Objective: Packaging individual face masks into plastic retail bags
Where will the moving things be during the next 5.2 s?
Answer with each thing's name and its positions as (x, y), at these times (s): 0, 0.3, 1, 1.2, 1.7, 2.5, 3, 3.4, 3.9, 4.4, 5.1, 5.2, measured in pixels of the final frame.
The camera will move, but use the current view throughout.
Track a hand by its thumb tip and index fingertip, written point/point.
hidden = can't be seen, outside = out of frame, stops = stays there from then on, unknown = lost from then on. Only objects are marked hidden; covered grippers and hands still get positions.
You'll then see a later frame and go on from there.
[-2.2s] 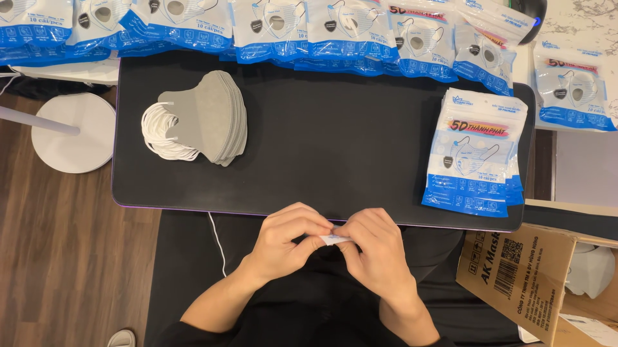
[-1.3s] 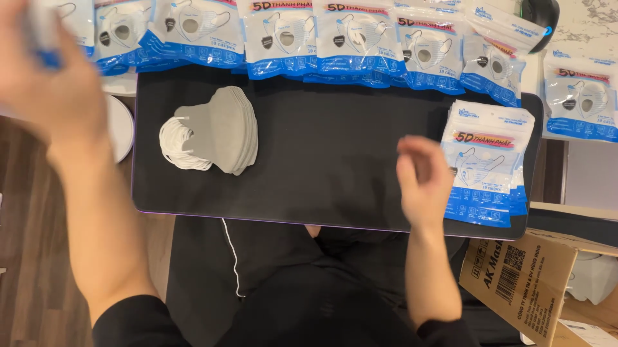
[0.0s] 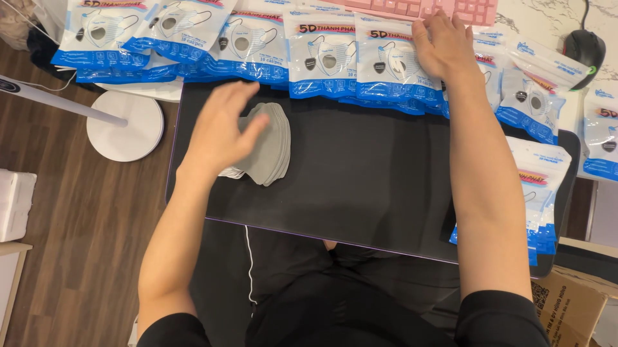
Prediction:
small bunch of gray face masks: (263, 145) (263, 145) (263, 145) (261, 144) (306, 177) (373, 204) (374, 205) (372, 197) (371, 197) (371, 192) (369, 195) (366, 199)
left hand: (264, 118)/(257, 84) (270, 141)/(257, 100) (267, 134)/(256, 104) (253, 125)/(252, 116) (306, 157)/(312, 151) (312, 154)/(306, 142) (255, 133)/(251, 114) (255, 131)/(252, 108) (255, 131)/(254, 108) (267, 133)/(256, 114) (249, 134)/(241, 139) (244, 141)/(241, 143)
right hand: (419, 23)/(423, 25) (419, 24)/(422, 29) (427, 16)/(431, 20) (447, 39)/(433, 37) (408, 183)/(379, 176) (381, 200)/(368, 170) (390, 199)/(365, 168) (392, 192)/(367, 164) (390, 193)/(364, 165) (383, 191)/(365, 163) (381, 189)/(365, 169) (376, 193)/(362, 170)

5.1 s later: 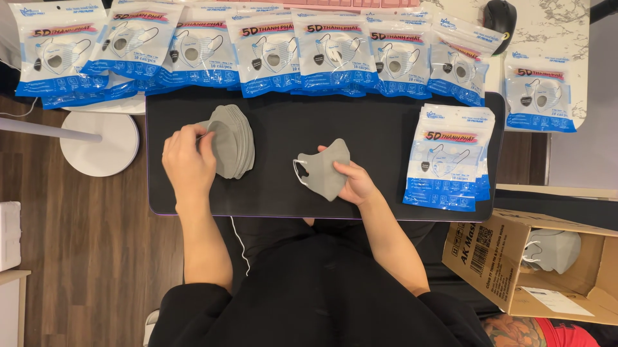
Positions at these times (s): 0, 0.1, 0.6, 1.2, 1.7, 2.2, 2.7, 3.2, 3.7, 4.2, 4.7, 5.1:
gray face mask: (218, 143) (216, 149) (324, 177) hidden hidden hidden hidden hidden hidden hidden hidden hidden
gray face mask: hidden hidden (217, 145) (217, 145) (217, 145) (217, 145) (217, 145) (217, 145) (217, 145) (220, 153) (332, 170) hidden
left hand: (211, 132)/(204, 137) (205, 139)/(203, 141) (324, 161)/(322, 158) (326, 156)/(316, 156) (318, 156)/(317, 153) (321, 157)/(320, 155) (260, 136)/(258, 133) (219, 135)/(206, 122) (217, 132)/(208, 117) (216, 142)/(203, 146) (326, 158)/(330, 145) (323, 154)/(329, 142)
right hand: (335, 163)/(320, 148) (333, 167)/(320, 149) (341, 150)/(318, 150) (328, 172)/(319, 161) (326, 173)/(319, 159) (325, 171)/(317, 156) (327, 170)/(316, 151) (331, 164)/(320, 144) (333, 164)/(320, 144) (332, 163)/(321, 144) (337, 164)/(328, 153) (340, 156)/(324, 152)

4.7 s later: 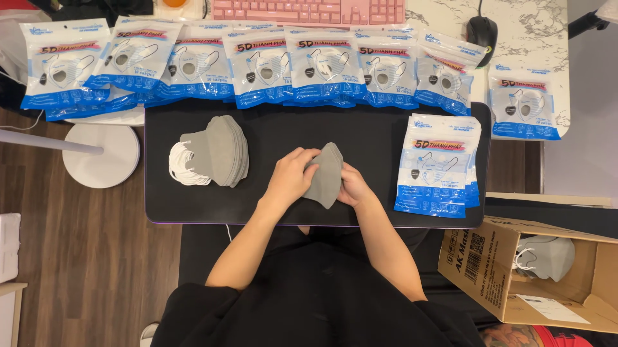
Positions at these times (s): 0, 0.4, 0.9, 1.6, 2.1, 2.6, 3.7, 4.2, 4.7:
gray face mask: (211, 150) (211, 150) (211, 150) (211, 150) (211, 150) (216, 152) (321, 177) hidden hidden
left hand: (317, 164)/(321, 152) (315, 160)/(320, 149) (316, 162)/(321, 151) (207, 141)/(207, 132) (215, 139)/(206, 125) (213, 137)/(205, 141) (316, 157)/(316, 152) (320, 156)/(318, 150) (313, 162)/(308, 147)
right hand: (331, 172)/(321, 161) (333, 163)/(316, 160) (323, 176)/(316, 161) (322, 176)/(313, 154) (325, 173)/(314, 151) (325, 174)/(314, 152) (330, 168)/(321, 162) (323, 177)/(318, 161) (321, 175)/(315, 156)

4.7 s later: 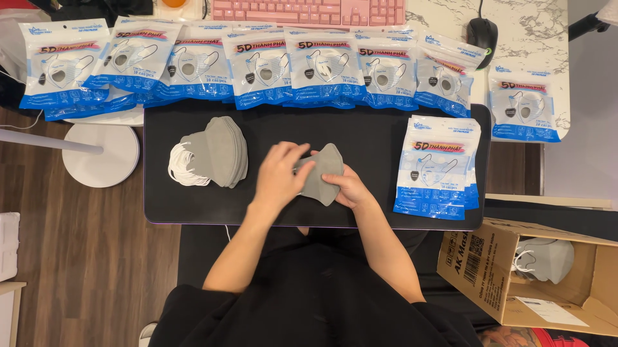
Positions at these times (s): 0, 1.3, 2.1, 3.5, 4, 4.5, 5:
gray face mask: (211, 151) (211, 151) (287, 183) (324, 176) hidden hidden hidden
left hand: (312, 163)/(308, 148) (217, 139)/(203, 133) (278, 162)/(282, 159) (316, 158)/(316, 154) (311, 161)/(313, 154) (211, 139)/(210, 132) (210, 141)/(204, 125)

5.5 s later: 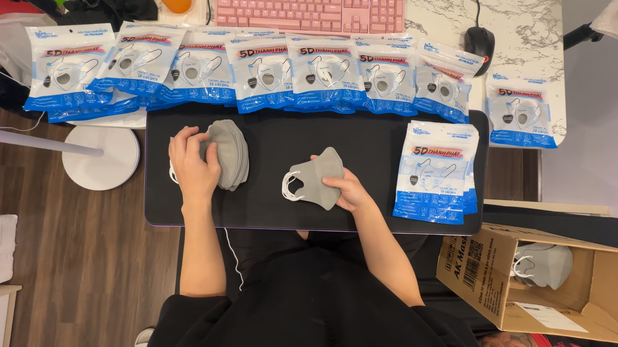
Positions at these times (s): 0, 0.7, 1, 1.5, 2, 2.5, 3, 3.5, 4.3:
gray face mask: (221, 154) (285, 175) (318, 182) hidden hidden hidden hidden hidden hidden
left hand: (214, 143)/(207, 137) (272, 165)/(272, 150) (307, 167)/(312, 158) (313, 165)/(316, 157) (314, 164)/(317, 157) (305, 169)/(306, 154) (211, 143)/(207, 129) (218, 142)/(209, 128) (196, 140)/(198, 139)
right hand: (321, 181)/(314, 159) (322, 180)/(314, 161) (325, 181)/(318, 168) (342, 164)/(325, 158) (323, 181)/(319, 166) stops

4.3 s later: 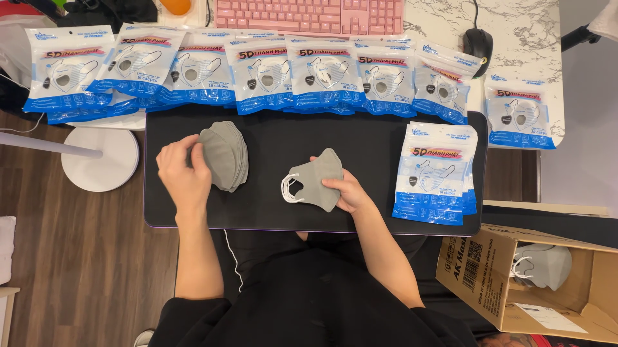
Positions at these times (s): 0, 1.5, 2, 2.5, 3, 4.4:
gray face mask: (214, 157) (325, 181) hidden hidden hidden hidden
left hand: (196, 141)/(198, 140) (319, 165)/(315, 161) (319, 165)/(316, 162) (247, 144)/(245, 139) (212, 143)/(206, 139) (211, 144)/(208, 148)

